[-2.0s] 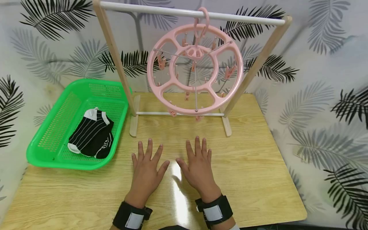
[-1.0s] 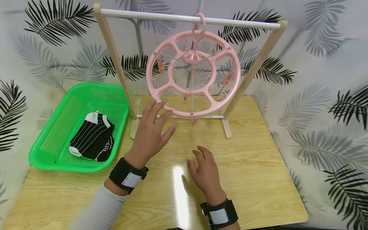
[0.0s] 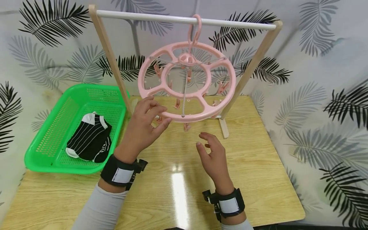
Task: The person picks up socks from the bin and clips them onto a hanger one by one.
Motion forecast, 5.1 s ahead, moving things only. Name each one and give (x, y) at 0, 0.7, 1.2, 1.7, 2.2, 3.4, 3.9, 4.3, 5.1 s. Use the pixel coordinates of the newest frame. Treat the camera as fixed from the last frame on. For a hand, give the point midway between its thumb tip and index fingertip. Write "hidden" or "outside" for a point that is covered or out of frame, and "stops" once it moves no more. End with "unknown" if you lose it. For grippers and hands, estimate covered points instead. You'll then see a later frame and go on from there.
black sock with white pinstripes: (87, 135) (87, 135) (87, 135) (87, 135) (92, 133) (108, 131) (153, 153) (180, 151) (184, 150)
left hand: (171, 116) (167, 113) (168, 114) (123, 99) (106, 114) (117, 121) (153, 137) (177, 143) (178, 143)
right hand: (198, 137) (184, 120) (182, 126) (183, 127) (183, 129) (184, 129) (186, 128) (187, 129) (185, 131)

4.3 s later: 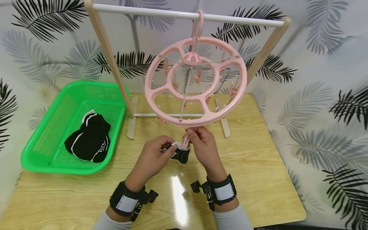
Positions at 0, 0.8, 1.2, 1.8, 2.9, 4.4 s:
pink round clip hanger: (194, 79) (186, 78) (194, 79) (187, 78) (186, 81) (190, 78)
black sock with white pinstripes: (181, 153) (185, 152) (184, 152) (185, 153) (170, 130) (170, 130)
left hand: (178, 143) (179, 143) (174, 137) (185, 123) (176, 124) (142, 115)
right hand: (188, 129) (186, 132) (185, 133) (182, 133) (210, 131) (195, 127)

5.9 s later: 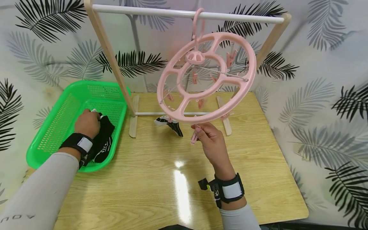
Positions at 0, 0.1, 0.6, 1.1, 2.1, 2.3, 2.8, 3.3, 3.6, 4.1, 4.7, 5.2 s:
pink round clip hanger: (204, 76) (204, 76) (192, 77) (201, 76) (198, 77) (202, 76) (194, 78) (197, 78) (199, 78) (193, 78) (198, 75) (195, 76)
plain black sock: (102, 134) (102, 133) (103, 133) (104, 135) (118, 138) (142, 148) (176, 155) (181, 150) (182, 150) (181, 148) (181, 147) (179, 145)
left hand: (106, 118) (107, 118) (111, 119) (115, 121) (130, 133) (149, 142) (177, 145) (183, 140) (183, 139) (174, 128) (181, 119) (181, 118)

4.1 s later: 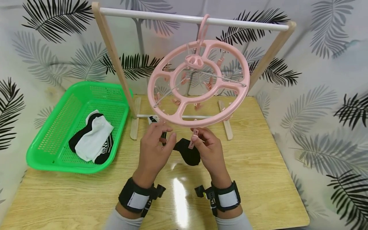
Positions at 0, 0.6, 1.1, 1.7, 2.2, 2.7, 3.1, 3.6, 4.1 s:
pink round clip hanger: (197, 81) (203, 79) (200, 79) (193, 81) (188, 82) (187, 83) (189, 84) (187, 83) (186, 83)
plain black sock: (188, 152) (190, 151) (188, 149) (170, 139) stops
left hand: (178, 131) (185, 122) (185, 121) (179, 119) (172, 116) (168, 112) (167, 113) (164, 112) (163, 112)
right hand: (191, 132) (192, 132) (193, 131) (199, 132) (216, 121) (203, 121) (204, 120) (200, 124) (200, 120)

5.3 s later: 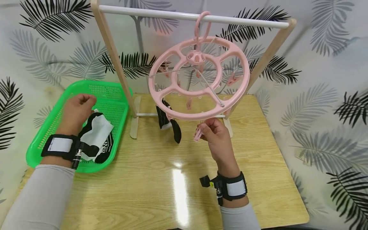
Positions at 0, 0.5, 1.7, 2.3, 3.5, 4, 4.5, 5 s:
plain white sock: (97, 135) (106, 132) (142, 137) (188, 152) (198, 149) (200, 147) (201, 147) (174, 132)

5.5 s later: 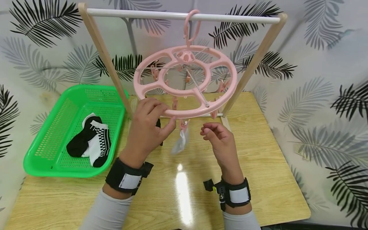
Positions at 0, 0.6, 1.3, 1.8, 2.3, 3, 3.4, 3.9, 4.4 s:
black and white checkered sock: (100, 144) (100, 144) (100, 144) (100, 144) (100, 144) (100, 144) (91, 141) (90, 130) (109, 127)
left hand: (174, 114) (167, 113) (159, 111) (160, 109) (142, 106) (105, 123) (104, 126) (108, 113) (125, 121)
right hand: (204, 126) (217, 111) (201, 115) (202, 120) stops

